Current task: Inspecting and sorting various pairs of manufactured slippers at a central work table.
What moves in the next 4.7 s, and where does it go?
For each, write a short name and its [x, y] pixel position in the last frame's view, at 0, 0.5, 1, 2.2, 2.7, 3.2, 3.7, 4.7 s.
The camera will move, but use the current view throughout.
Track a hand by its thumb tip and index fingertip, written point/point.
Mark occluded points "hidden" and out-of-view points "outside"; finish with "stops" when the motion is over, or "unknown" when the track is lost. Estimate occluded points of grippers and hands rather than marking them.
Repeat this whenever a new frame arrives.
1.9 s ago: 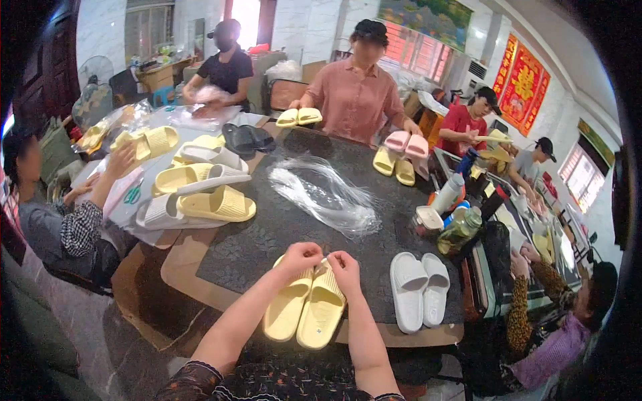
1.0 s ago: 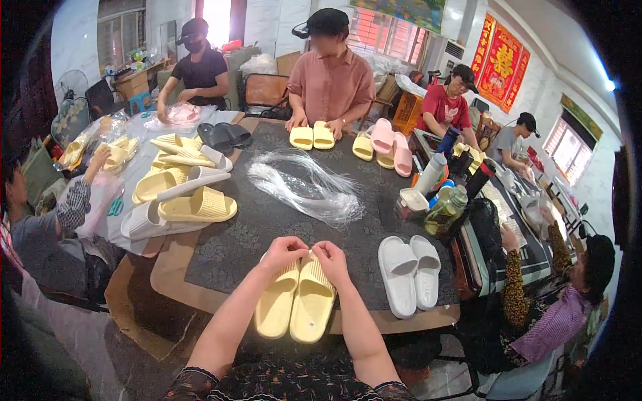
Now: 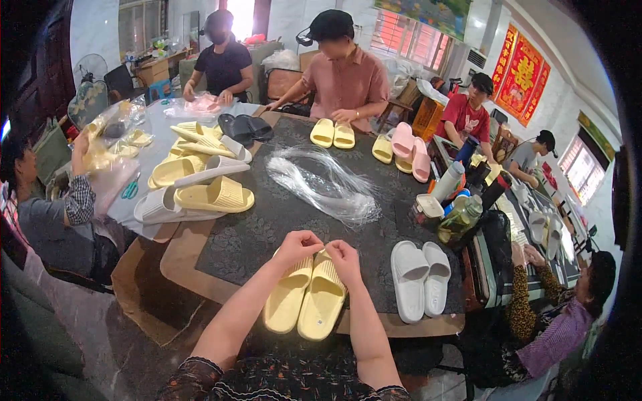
yellow slipper: [287, 295] [287, 295] [287, 295] [287, 295] [288, 289] [288, 285] [287, 285] [360, 299]
yellow slipper: [323, 298] [323, 298] [323, 298] [323, 298] [326, 289] [325, 289] [324, 289] [397, 292]
light gray slipper: [213, 171] [213, 171] [213, 171] [213, 171] [213, 171] [221, 166] [198, 121] [292, 284]
light gray slipper: [235, 149] [235, 149] [235, 149] [235, 149] [235, 149] [235, 149] [231, 148] [274, 224]
thin clear plastic string: [325, 247] [330, 245] [328, 246] [314, 229] hidden hidden hidden hidden
left hand: [321, 247]/[320, 245] [322, 246]/[321, 244] [323, 246]/[322, 244] [307, 227]/[306, 227] [298, 220]/[297, 220] [203, 183]/[198, 176] [176, 169]/[167, 160] [252, 314]/[256, 298]
right hand: [331, 246]/[332, 248] [337, 244]/[336, 244] [333, 245]/[332, 246] [328, 269]/[334, 268] [302, 282]/[318, 286] [302, 281]/[316, 287] [303, 280]/[316, 286] [383, 296]/[392, 298]

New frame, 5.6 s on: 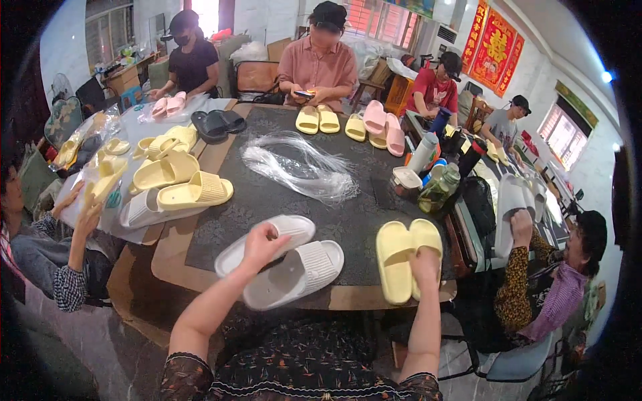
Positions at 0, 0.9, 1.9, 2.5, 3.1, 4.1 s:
yellow slipper: [394, 261] [407, 251] stops
light gray slipper: [296, 275] [317, 273] [322, 280] [319, 286] stops
light gray slipper: [266, 244] [281, 269] [280, 280] stops
left hand: [285, 241]/[274, 237] [271, 271]/[261, 249] [296, 233]/[292, 227] [298, 222]/[297, 218] stops
right hand: [410, 255]/[416, 258] [329, 260]/[321, 237] [326, 261]/[326, 244] [304, 232]/[310, 225] stops

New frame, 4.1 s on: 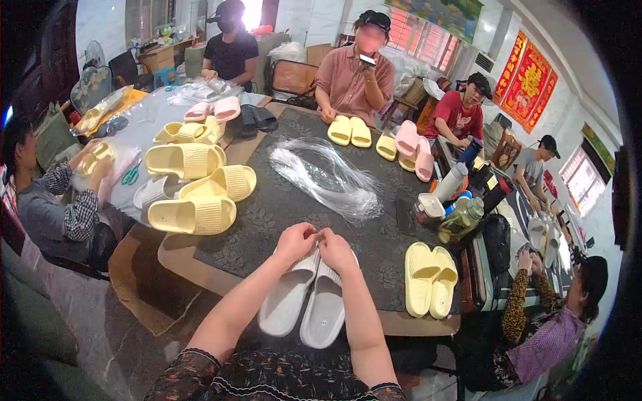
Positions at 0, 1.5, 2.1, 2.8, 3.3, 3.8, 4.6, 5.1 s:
thin clear plastic string: [318, 235] [322, 231] [323, 232] [326, 233] [320, 236] [319, 234] [328, 231] [308, 213]
left hand: [315, 236]/[314, 231] [316, 232]/[315, 230] [317, 233]/[316, 232] [317, 235]/[317, 234] [317, 235]/[316, 234] [315, 235]/[315, 234] [319, 233]/[318, 232] [306, 215]/[305, 210]
right hand: [324, 242]/[323, 236] [325, 235]/[325, 235] [328, 233]/[327, 233] [330, 232]/[330, 232] [325, 234]/[326, 234] [326, 234]/[326, 234] [332, 232]/[334, 231] [306, 299]/[325, 291]

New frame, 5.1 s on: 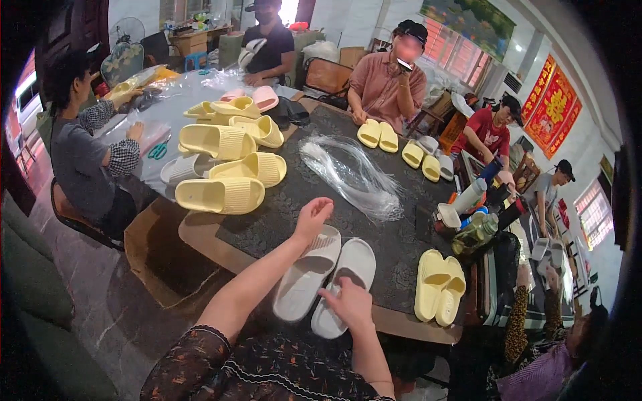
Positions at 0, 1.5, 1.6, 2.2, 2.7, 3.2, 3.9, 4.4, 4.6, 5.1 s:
light gray slipper: [344, 286] [481, 280] [481, 288] [484, 276] stops
light gray slipper: [306, 275] [449, 277] [461, 265] [460, 273] stops
yellow slipper: [220, 195] [248, 170] [274, 190] [313, 211] [317, 241] [313, 248] [298, 278] stops
yellow slipper: [218, 141] [304, 223] [329, 252] [334, 283] [327, 290] [344, 286] stops
left hand: [333, 209]/[332, 204] [230, 172]/[235, 177] [256, 190]/[263, 190] [307, 229]/[310, 226] [318, 246]/[319, 239] [316, 233]/[330, 226] [331, 240]/[331, 234] [337, 245]/[333, 243] stops
right hand: [322, 289]/[342, 284] [455, 275]/[474, 274] [425, 279]/[453, 264] [359, 273]/[343, 269] [347, 282]/[367, 266] [360, 283]/[377, 263] [358, 278]/[370, 260] stops

